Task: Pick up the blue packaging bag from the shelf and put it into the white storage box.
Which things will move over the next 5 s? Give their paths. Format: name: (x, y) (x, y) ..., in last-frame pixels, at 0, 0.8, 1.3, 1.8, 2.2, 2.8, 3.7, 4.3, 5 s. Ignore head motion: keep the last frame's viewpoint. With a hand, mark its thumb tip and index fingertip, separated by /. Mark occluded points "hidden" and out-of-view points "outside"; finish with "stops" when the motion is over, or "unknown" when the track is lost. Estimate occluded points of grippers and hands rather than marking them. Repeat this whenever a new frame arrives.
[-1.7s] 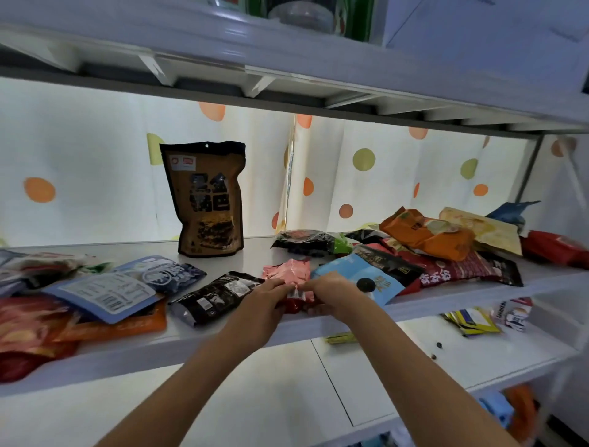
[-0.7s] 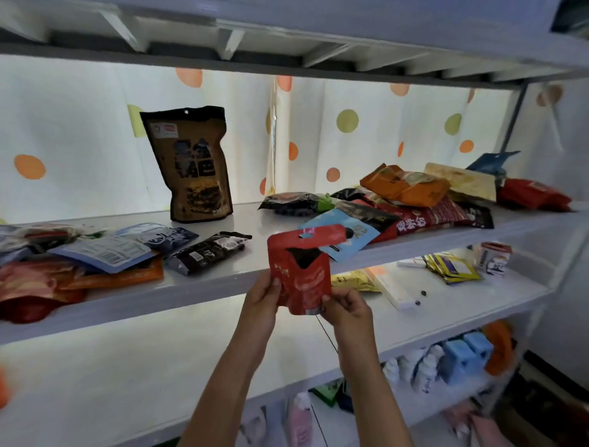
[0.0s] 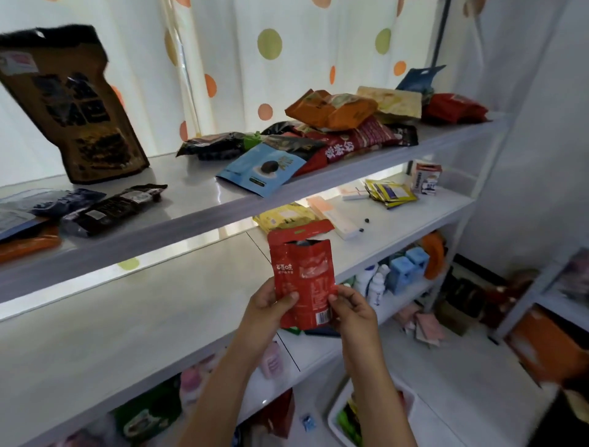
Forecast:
small red snack pouch with torn top: (303, 277) (422, 354) (434, 359) (403, 381) (371, 404) (368, 390) stops
left hand: (299, 291)/(298, 275) (410, 359)/(411, 346) (414, 334)/(418, 330) (389, 353)/(399, 350) (366, 384)/(370, 383) (369, 389)/(372, 391) (357, 283)/(360, 269) (248, 193)/(251, 168) (267, 217)/(261, 188)
right hand: (331, 296)/(328, 289) (440, 354)/(423, 354) (444, 347)/(446, 347) (412, 368)/(412, 371) (382, 396)/(383, 396) (389, 408)/(389, 407) (382, 295)/(377, 271) (289, 182)/(282, 162) (280, 174)/(281, 177)

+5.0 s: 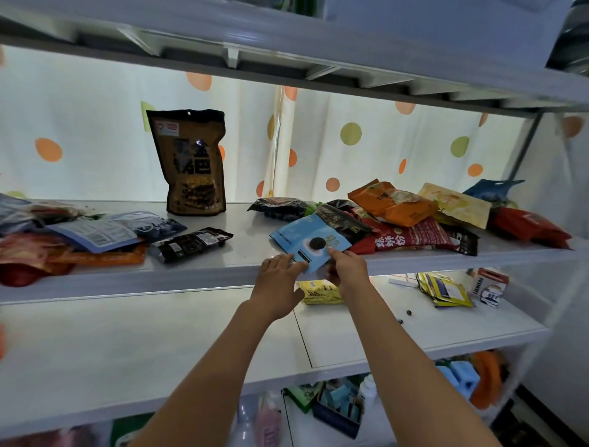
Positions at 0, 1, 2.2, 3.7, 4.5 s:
blue and black sesame pouch: (320, 237) (300, 338) (292, 381) (285, 409) (291, 407)
left hand: (304, 288)/(307, 260) (261, 354)/(249, 346) (288, 388)/(294, 385) (282, 389)/(289, 388) (281, 393)/(287, 395)
right hand: (327, 252)/(327, 255) (313, 392)/(308, 380) (298, 404)/(290, 379) (290, 392)/(285, 407) (300, 393)/(298, 408)

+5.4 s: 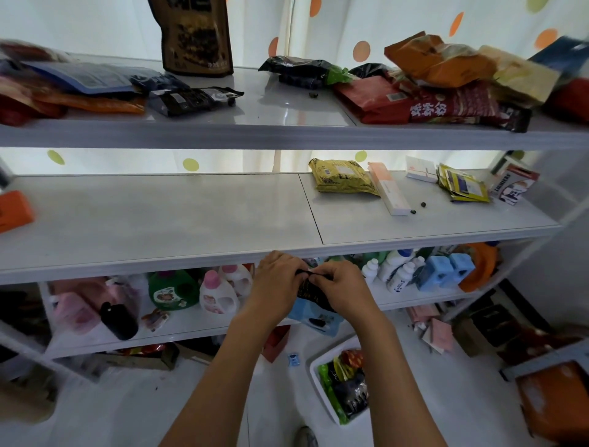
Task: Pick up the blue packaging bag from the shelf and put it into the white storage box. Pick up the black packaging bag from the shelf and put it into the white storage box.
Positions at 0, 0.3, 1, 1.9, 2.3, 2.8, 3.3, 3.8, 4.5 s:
blue and black sesame pouch: (315, 300) (326, 312) (370, 327) (408, 305) (386, 354) (355, 365) (353, 372) (353, 372) hidden
left hand: (302, 272)/(304, 273) (316, 268)/(313, 273) (354, 286)/(331, 293) (409, 305)/(408, 315) (369, 332)/(369, 327) (341, 360)/(344, 350) (368, 345)/(373, 334) (388, 239)/(410, 221) (300, 99)/(302, 74)
right hand: (311, 275)/(308, 279) (332, 277)/(333, 285) (398, 283)/(417, 303) (412, 320)/(412, 307) (395, 364)/(393, 350) (361, 376)/(363, 374) (388, 359)/(385, 352) (430, 238)/(433, 218) (353, 87)/(340, 60)

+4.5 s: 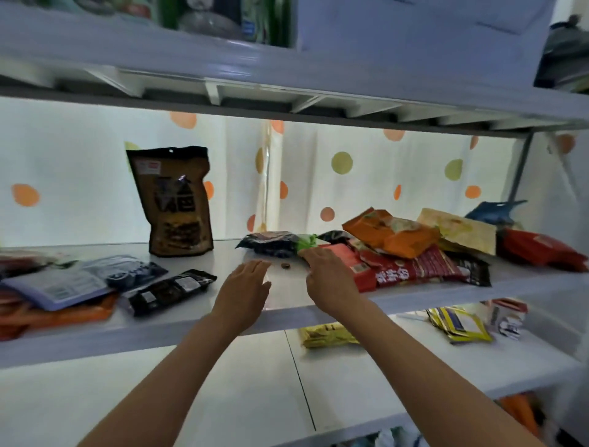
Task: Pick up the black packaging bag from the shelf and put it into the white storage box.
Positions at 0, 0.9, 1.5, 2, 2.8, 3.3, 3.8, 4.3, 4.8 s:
black snack bag with green top: (281, 243) (273, 240) (270, 242) (261, 239) (263, 243) (269, 235) (295, 226) (253, 238) (262, 221)
left hand: (268, 283)/(269, 260) (249, 263)/(253, 244) (233, 236)/(241, 249) (257, 238)/(237, 255) (250, 244)/(243, 238) (273, 251)/(268, 241) (254, 235)/(261, 222) (242, 242)/(237, 245) (232, 234)/(237, 235)
right hand: (315, 272)/(300, 248) (295, 248)/(286, 245) (295, 237)/(285, 232) (289, 238)/(286, 229) (288, 226)/(292, 226) (262, 203)/(268, 221) (297, 222)/(292, 221) (259, 232)/(263, 240) (272, 225)/(273, 219)

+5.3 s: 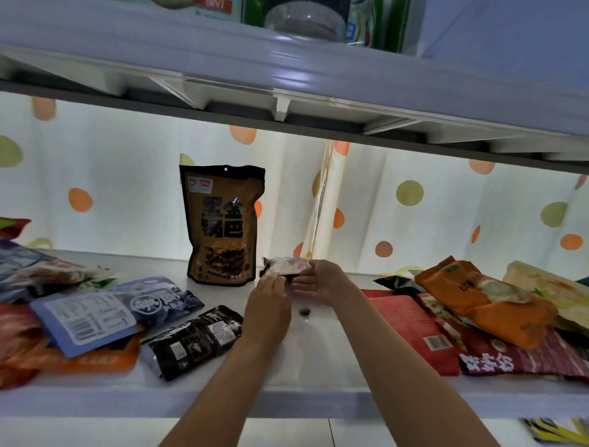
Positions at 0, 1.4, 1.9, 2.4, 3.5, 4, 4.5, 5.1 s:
black snack bag with green top: (285, 269) (322, 299) stops
tall red walnut bag: (415, 330) (425, 375) outside outside outside outside outside (425, 347)
left hand: (279, 296)/(279, 278) (376, 356)/(375, 348) outside outside outside outside outside (386, 348)/(374, 330)
right hand: (306, 265)/(297, 276) (404, 400)/(443, 349) outside outside outside outside outside (452, 342)/(452, 343)

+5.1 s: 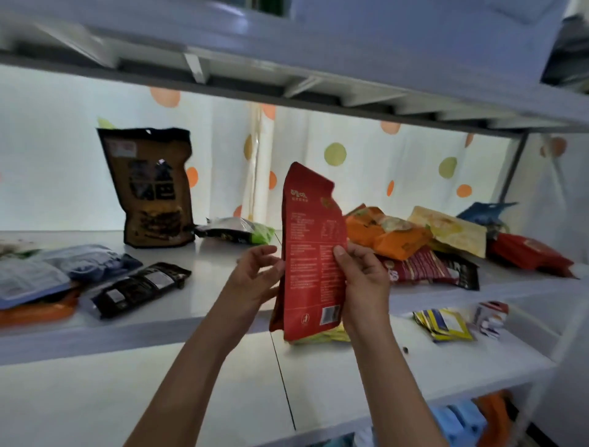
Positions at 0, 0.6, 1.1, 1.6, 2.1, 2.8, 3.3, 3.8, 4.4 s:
tall red walnut bag: (311, 253) (201, 229) (213, 227) stops
orange shrimp chip bag: (387, 233) (387, 233) (387, 233) (387, 233) (379, 227) (344, 243) (325, 372) outside outside
left hand: (285, 259)/(281, 252) (211, 242)/(184, 228) (201, 262)/(182, 232) (282, 277)/(302, 254) (341, 272)/(341, 244) (320, 238)/(313, 237) (280, 369)/(285, 356) outside outside
right hand: (335, 250)/(335, 252) (236, 236)/(222, 244) (233, 270)/(238, 240) (317, 266)/(310, 244) (382, 256)/(386, 238) (386, 278)/(382, 254) outside/(361, 428) outside outside

